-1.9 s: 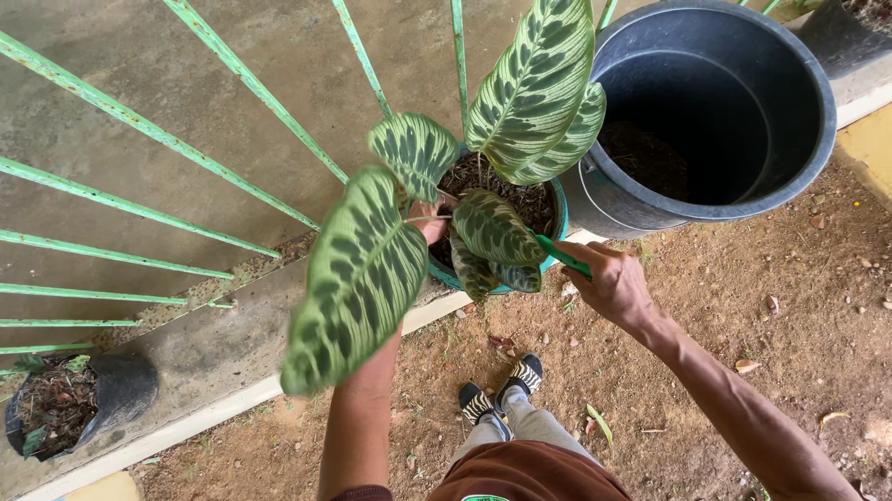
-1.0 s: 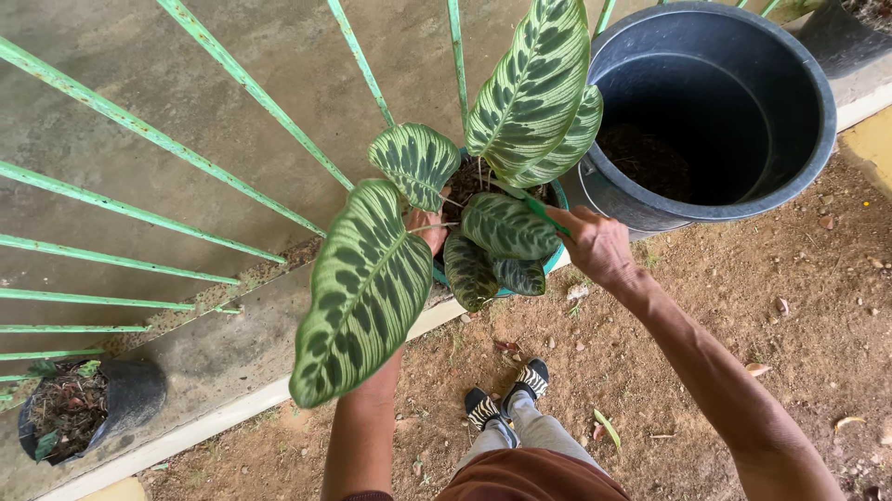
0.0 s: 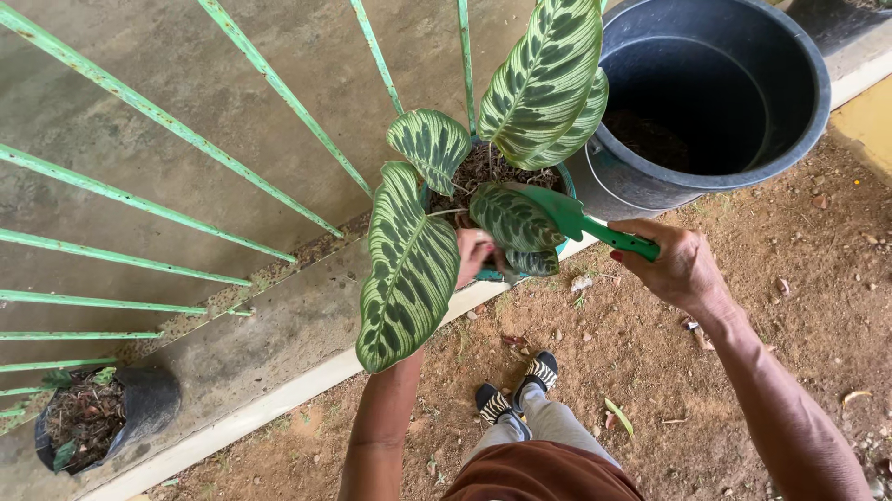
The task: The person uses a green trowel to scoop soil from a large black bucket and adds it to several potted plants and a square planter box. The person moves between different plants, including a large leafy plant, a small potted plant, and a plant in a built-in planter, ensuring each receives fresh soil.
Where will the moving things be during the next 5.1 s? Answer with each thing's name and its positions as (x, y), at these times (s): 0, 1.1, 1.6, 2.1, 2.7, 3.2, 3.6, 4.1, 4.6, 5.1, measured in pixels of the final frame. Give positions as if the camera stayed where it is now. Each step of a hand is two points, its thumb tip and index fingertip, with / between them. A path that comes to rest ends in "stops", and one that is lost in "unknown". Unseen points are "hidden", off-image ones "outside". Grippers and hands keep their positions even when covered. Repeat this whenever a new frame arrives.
green trowel: (578, 221) (631, 158) (624, 176) (632, 181) (645, 174) (677, 163) (756, 156) (723, 197) (629, 214) (588, 195)
left hand: (482, 241)/(481, 236) (609, 136)/(620, 128) (615, 142)/(620, 132) (607, 142)/(612, 133) (596, 143)/(609, 122) (608, 134)/(630, 111) (606, 234)/(616, 238) (543, 226)/(556, 192) (511, 162)/(518, 147) (513, 161)/(516, 152)
right hand: (616, 252)/(611, 233) (650, 161)/(647, 156) (649, 182)/(651, 177) (662, 187)/(659, 170) (686, 178)/(683, 168) (730, 172)/(718, 162) (830, 172)/(816, 161) (800, 209)/(785, 194) (681, 218)/(673, 213) (611, 205)/(626, 200)

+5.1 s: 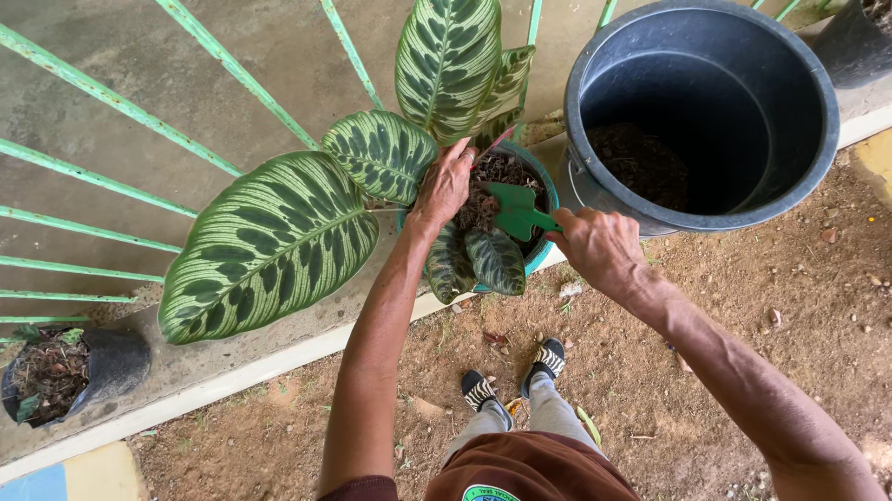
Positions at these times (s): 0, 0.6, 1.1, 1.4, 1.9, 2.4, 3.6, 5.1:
green trowel: (530, 216) (542, 206) (524, 223) (539, 234) (698, 237) (633, 310) (487, 316) (783, 16)
large black bucket: (698, 121) (698, 121) (698, 121) (698, 121) (698, 121) (633, 233) (420, 275) outside
left hand: (465, 166)/(471, 155) (482, 161)/(490, 145) (457, 208)/(466, 185) (449, 223)/(458, 206) (564, 187)/(538, 145) (528, 237)/(510, 194) (410, 190)/(413, 168) (444, 118)/(442, 112)
right hand: (550, 230)/(570, 226) (580, 237)/(582, 219) (557, 236)/(557, 231) (567, 262)/(574, 253) (725, 301)/(737, 277) (668, 357)/(671, 330) (506, 366)/(511, 354) (790, 78)/(795, 38)

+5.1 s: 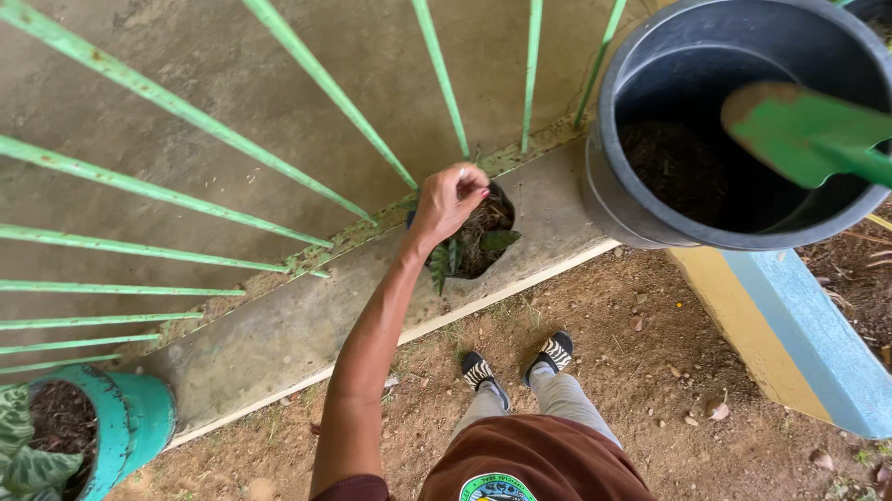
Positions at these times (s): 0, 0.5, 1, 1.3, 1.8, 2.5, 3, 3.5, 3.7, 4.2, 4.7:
green trowel: (829, 143) (604, 213) (549, 221) (561, 234) (555, 235) (558, 244) (571, 234) (584, 249) (566, 261) (552, 270) (565, 265)
left hand: (488, 191)/(487, 186) (484, 234)/(479, 214) (486, 234)/(484, 204) (494, 223)/(503, 209) (487, 246)/(495, 242) (474, 228)/(495, 212) (481, 242)/(482, 232) (482, 239)/(483, 227) (491, 252)/(482, 244) (489, 257)/(489, 241) (495, 264)/(495, 257)
right hand: (833, 201)/(839, 164) (650, 266)/(639, 231) (602, 250)/(566, 234) (624, 269)/(578, 248) (593, 261)/(578, 247) (612, 266)/(573, 257) (611, 262)/(595, 251) (623, 279)/(608, 263) (614, 290)/(590, 276) (622, 296)/(575, 286) (620, 300)/(580, 278)

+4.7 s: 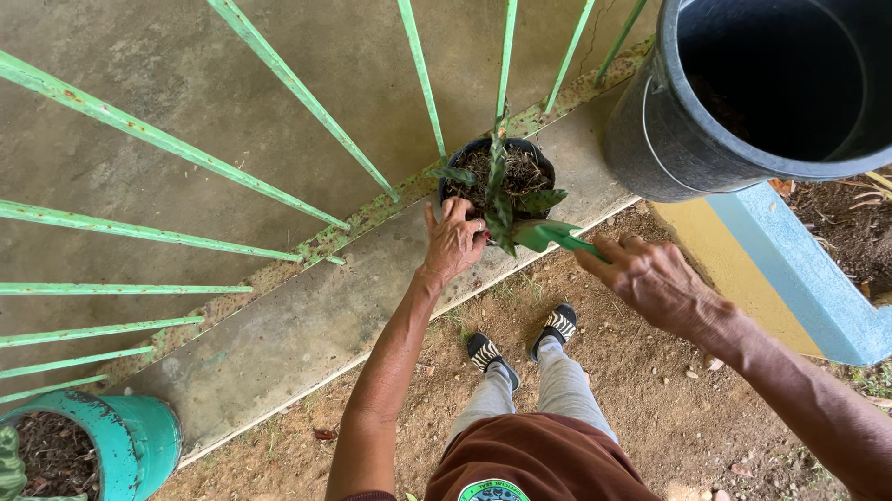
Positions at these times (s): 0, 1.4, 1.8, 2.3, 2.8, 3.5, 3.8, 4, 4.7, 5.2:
green trowel: (556, 237) (560, 198) (554, 193) (545, 189) (553, 100) (473, 48) (465, 45) (465, 71) (484, 71) (502, 91)
left hand: (481, 241)/(480, 233) (457, 173)/(464, 161) (454, 190)/(460, 176) (434, 169)/(438, 164) (394, 97)/(398, 81) (432, 52)/(442, 35) (426, 41)/(433, 22) (424, 40)/(426, 24) (435, 45)/(434, 33) (454, 53)/(455, 43)
right hand: (613, 268)/(572, 249) (618, 236)/(584, 218) (607, 229)/(577, 214) (577, 220)/(567, 205) (593, 160)/(601, 133) (489, 57)/(492, 43) (494, 42)/(498, 43) (487, 53)/(492, 52) (507, 51)/(514, 51) (524, 92)/(527, 74)

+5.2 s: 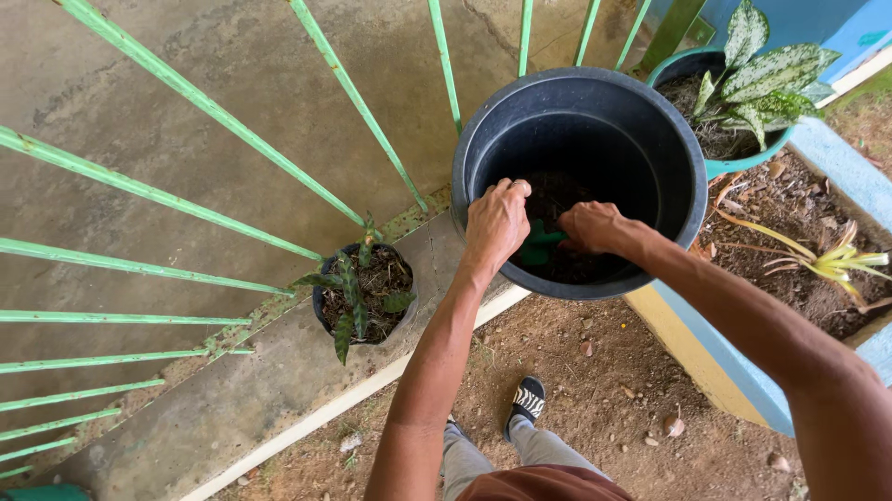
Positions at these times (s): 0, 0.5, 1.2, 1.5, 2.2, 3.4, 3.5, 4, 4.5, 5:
green trowel: (544, 239) (560, 213) (526, 258) (504, 261) (610, 268) (586, 249) (597, 248) (609, 253) (589, 278) (585, 284)
left hand: (516, 201)/(521, 193) (528, 213)/(525, 192) (494, 203)/(493, 185) (462, 209)/(464, 193) (567, 191)/(575, 181) (497, 220)/(508, 206) (503, 222)/(510, 209) (511, 239)/(522, 213) (521, 220)/(521, 199) (518, 213)/(525, 197)
right hand: (560, 249)/(570, 237) (583, 228)/(585, 229) (551, 271)/(560, 261) (528, 274)/(539, 268) (643, 314)/(649, 318) (609, 272)/(621, 270) (618, 272)/(632, 271) (630, 281)/(650, 285) (619, 304)/(633, 305) (613, 309)/(624, 307)

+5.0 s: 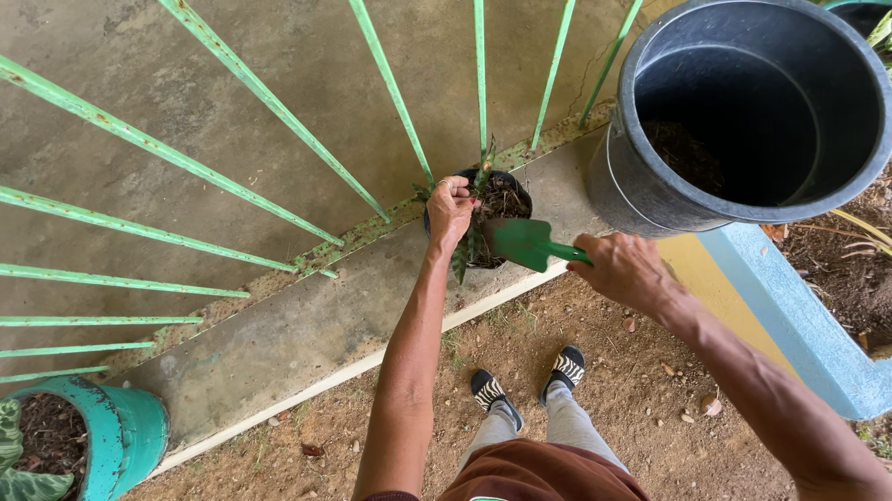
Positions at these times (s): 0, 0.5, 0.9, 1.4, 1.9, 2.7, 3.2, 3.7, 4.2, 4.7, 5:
green trowel: (541, 246) (505, 232) (543, 152) (514, 170) (546, 263) (538, 391) (501, 403) (508, 372) (510, 352) (522, 297) (504, 276)
large black bucket: (746, 114) (746, 114) (746, 114) (459, 145) (506, 272) (533, 399) (507, 399) (505, 376) (527, 377) stops
left hand: (464, 200)/(465, 182) (460, 180)/(456, 169) (463, 102)/(443, 68) (412, 130)/(387, 87) (442, 195)/(440, 136) (475, 314)/(484, 300) (451, 319)/(460, 299) (443, 297)/(455, 286) (427, 222)/(443, 217) (443, 222)/(478, 204) (461, 222)/(493, 213)
right hand: (572, 262)/(583, 255) (527, 256)/(543, 249) (561, 214)/(580, 197) (533, 214)/(549, 204) (567, 325)/(578, 313) (537, 435)/(547, 431) (495, 437)/(509, 434) (506, 407)/(519, 403) (511, 393)/(522, 389) (531, 356)/(534, 327) (504, 327)/(508, 299)

